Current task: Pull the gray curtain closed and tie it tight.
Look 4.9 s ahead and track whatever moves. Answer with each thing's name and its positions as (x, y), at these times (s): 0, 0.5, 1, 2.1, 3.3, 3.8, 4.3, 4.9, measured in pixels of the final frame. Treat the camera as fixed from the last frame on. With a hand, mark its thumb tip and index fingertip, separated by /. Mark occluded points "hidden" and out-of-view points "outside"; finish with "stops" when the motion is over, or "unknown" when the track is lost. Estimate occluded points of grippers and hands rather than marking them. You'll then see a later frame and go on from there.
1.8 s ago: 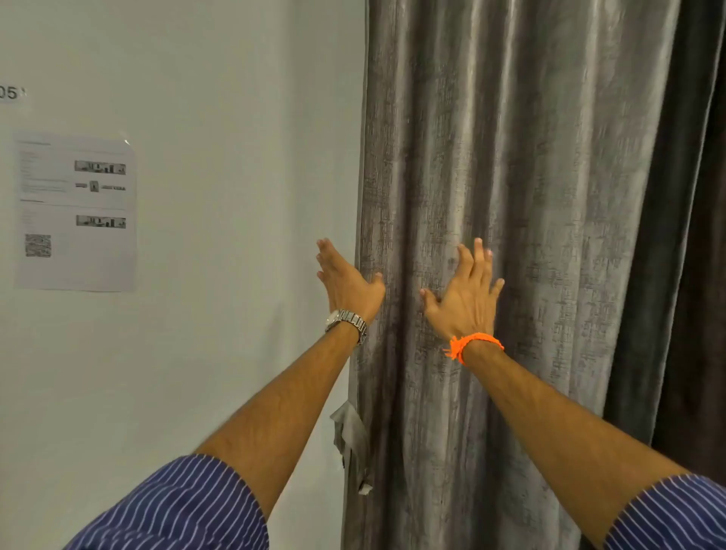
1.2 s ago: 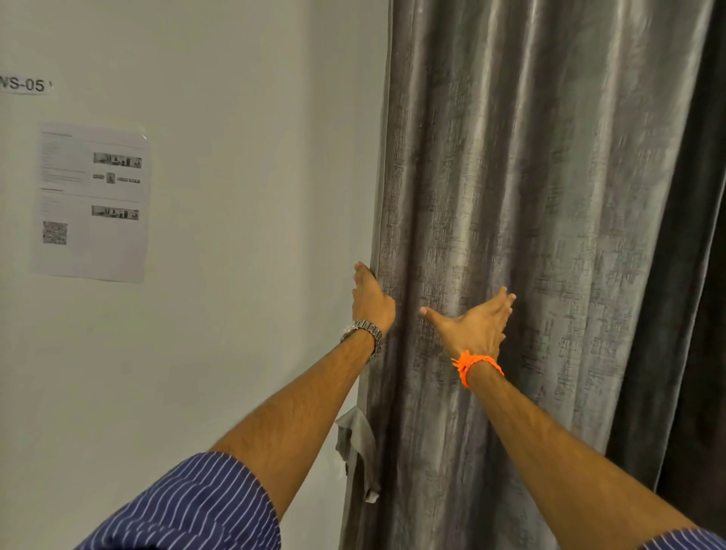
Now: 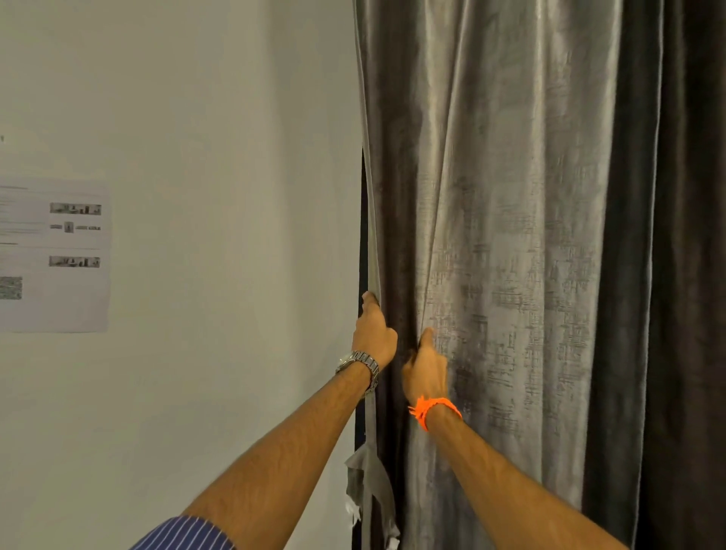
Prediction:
gray curtain: (499, 289) (509, 294) (519, 297) (550, 303) (539, 303) (548, 308) (576, 307) (579, 310)
left hand: (382, 329)/(368, 290) (392, 324)/(391, 293) (426, 320)/(411, 312) (446, 324)/(442, 323) (501, 329)/(472, 343) (487, 338)/(476, 334) (498, 326)/(489, 328) (501, 328)/(495, 336)
right hand: (417, 360)/(431, 325) (398, 359)/(395, 342) (411, 368)/(408, 381) (504, 339)/(566, 325) unknown

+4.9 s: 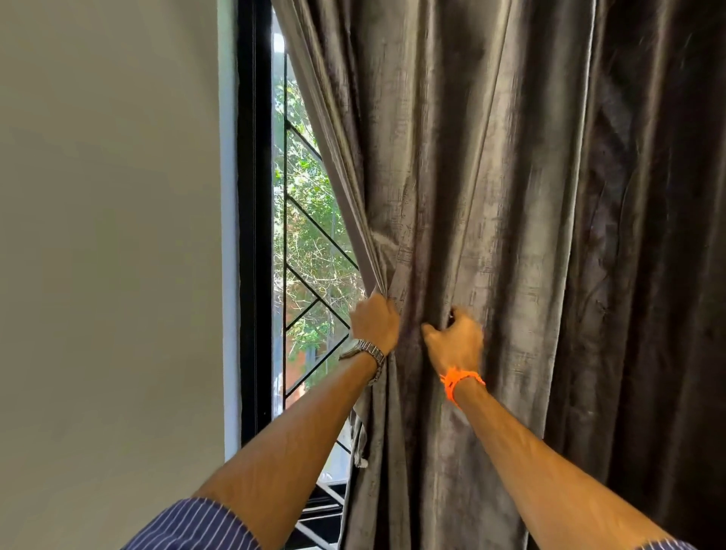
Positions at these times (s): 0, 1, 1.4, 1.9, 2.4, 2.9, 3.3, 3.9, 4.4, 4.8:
gray curtain: (465, 272) (442, 275) (453, 282) (482, 272) (485, 276) (460, 288) (436, 285) (380, 267) (377, 272) (375, 278)
left hand: (385, 294)/(382, 304) (417, 317)/(405, 312) (400, 335)/(385, 318) (412, 327)/(407, 320) (416, 324)/(415, 315) (390, 322)/(383, 323) (394, 323)/(390, 329) (386, 310)/(391, 314) (368, 332)/(377, 320) (369, 345)/(362, 327)
right hand: (427, 325)/(435, 320) (385, 337)/(377, 334) (392, 372)/(379, 369) (516, 329)/(561, 307) (535, 336)/(589, 327) (483, 333)/(537, 330) (445, 334)/(462, 345) (373, 347)/(370, 324) (339, 371)/(359, 333) (365, 365)/(360, 352)

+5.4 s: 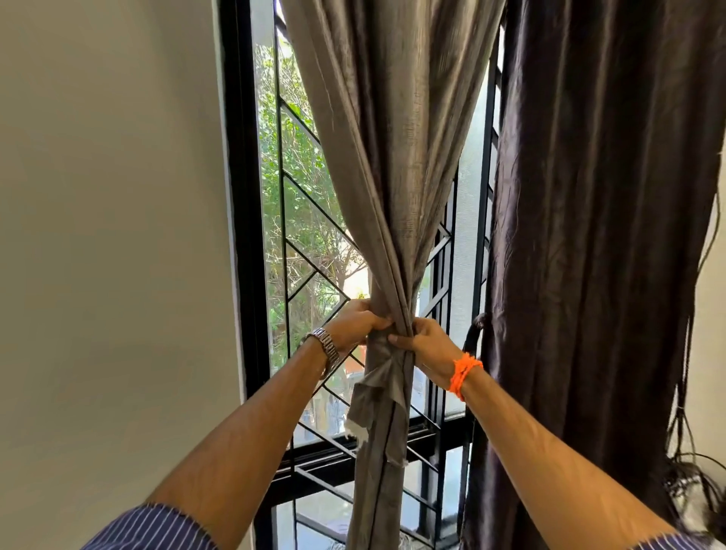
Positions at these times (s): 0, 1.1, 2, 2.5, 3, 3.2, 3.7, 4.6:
gray curtain: (395, 249) (400, 258) (397, 261) (405, 266) (409, 271) (413, 273) (400, 272) (379, 256)
gray fabric tie strap: (380, 391) (390, 407) (383, 385) (400, 389) (421, 408) (424, 417) (404, 391) (395, 356)
left hand: (387, 325)/(394, 317) (390, 412)/(378, 364) (369, 364)/(382, 355) (377, 362)/(389, 355) (403, 377)/(394, 391) (426, 394)/(388, 376) (389, 410)/(411, 401) (393, 364)/(396, 352)
right hand: (392, 346)/(385, 331) (392, 350)/(401, 340) (394, 366)/(386, 354) (398, 359)/(425, 363) (405, 353)/(431, 369) (409, 354)/(434, 367) (427, 379)/(420, 379) (408, 351)/(388, 344)

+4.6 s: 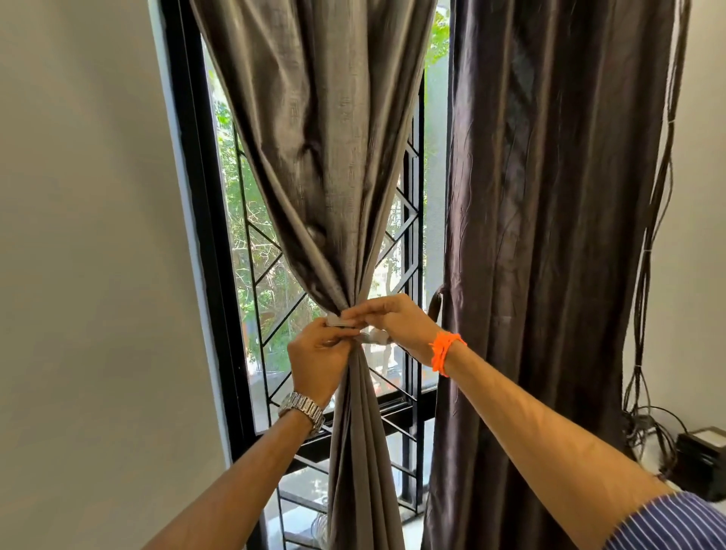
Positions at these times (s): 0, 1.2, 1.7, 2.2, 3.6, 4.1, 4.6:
gray curtain: (335, 232) (323, 243) (320, 244) (322, 250) (340, 256) (337, 229) (326, 198)
gray fabric tie strap: (354, 330) (335, 326) (325, 326) (334, 339) (354, 339) (334, 328) (334, 328)
left hand: (354, 338)/(356, 326) (343, 351)/(326, 344) (327, 351)/(325, 344) (324, 332)/(322, 324) (330, 338)/(324, 328) (310, 215)/(265, 192) (292, 133)/(221, 95)
right hand: (368, 325)/(348, 319) (331, 311)/(334, 311) (327, 329)/(333, 326) (333, 356)/(340, 345) (372, 344)/(373, 338) (360, 260)/(387, 237) (313, 163)/(352, 134)

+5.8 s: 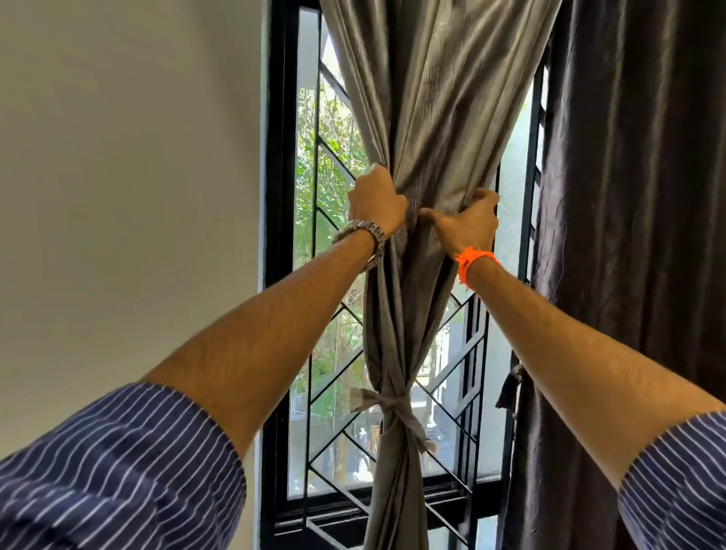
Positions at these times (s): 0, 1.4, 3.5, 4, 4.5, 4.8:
gray curtain: (414, 261) (397, 265) (125, 216) (172, 228) (293, 218) (317, 220)
left hand: (391, 198)/(387, 189) (401, 191)/(398, 191) (115, 140)/(121, 146) (175, 152)/(180, 176) (290, 218)/(285, 230) (318, 264)/(294, 247)
right hand: (420, 208)/(470, 195) (423, 222)/(443, 186) unknown

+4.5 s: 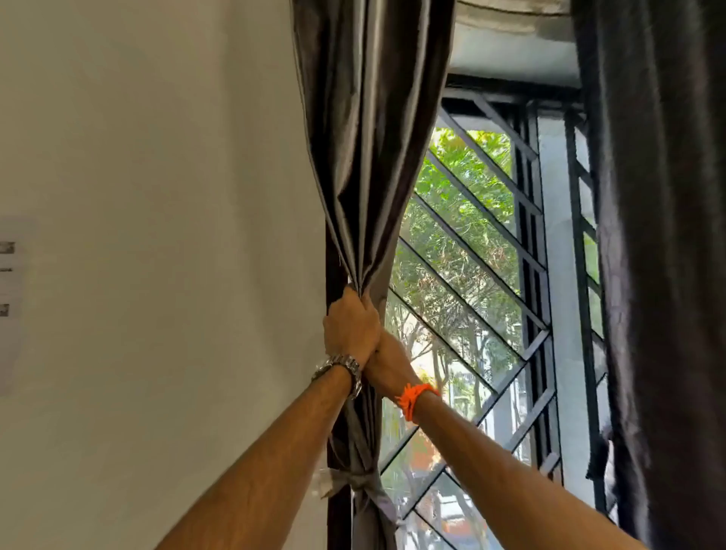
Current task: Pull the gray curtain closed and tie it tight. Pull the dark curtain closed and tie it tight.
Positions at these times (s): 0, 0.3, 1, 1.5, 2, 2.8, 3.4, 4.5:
gray curtain: (363, 289) (383, 289) (409, 306) (389, 317) (451, 256) stops
dark brown curtain: (664, 284) (664, 284) (664, 284) (664, 284) (664, 284) (664, 284) (664, 284) outside
left hand: (364, 290)/(358, 301) (391, 332)/(365, 316) (440, 297)/(372, 288) (431, 311)/(366, 295) (454, 366)/(458, 304) (645, 367)/(630, 310) (669, 352)/(660, 312) (673, 350)/(635, 313)
right hand: (388, 372)/(380, 382) (404, 376)/(383, 358) (461, 350)/(444, 347) (442, 350)/(433, 343) (482, 354)/(476, 322) (656, 339)/(658, 305) (690, 342)/(677, 310) (689, 357)/outside

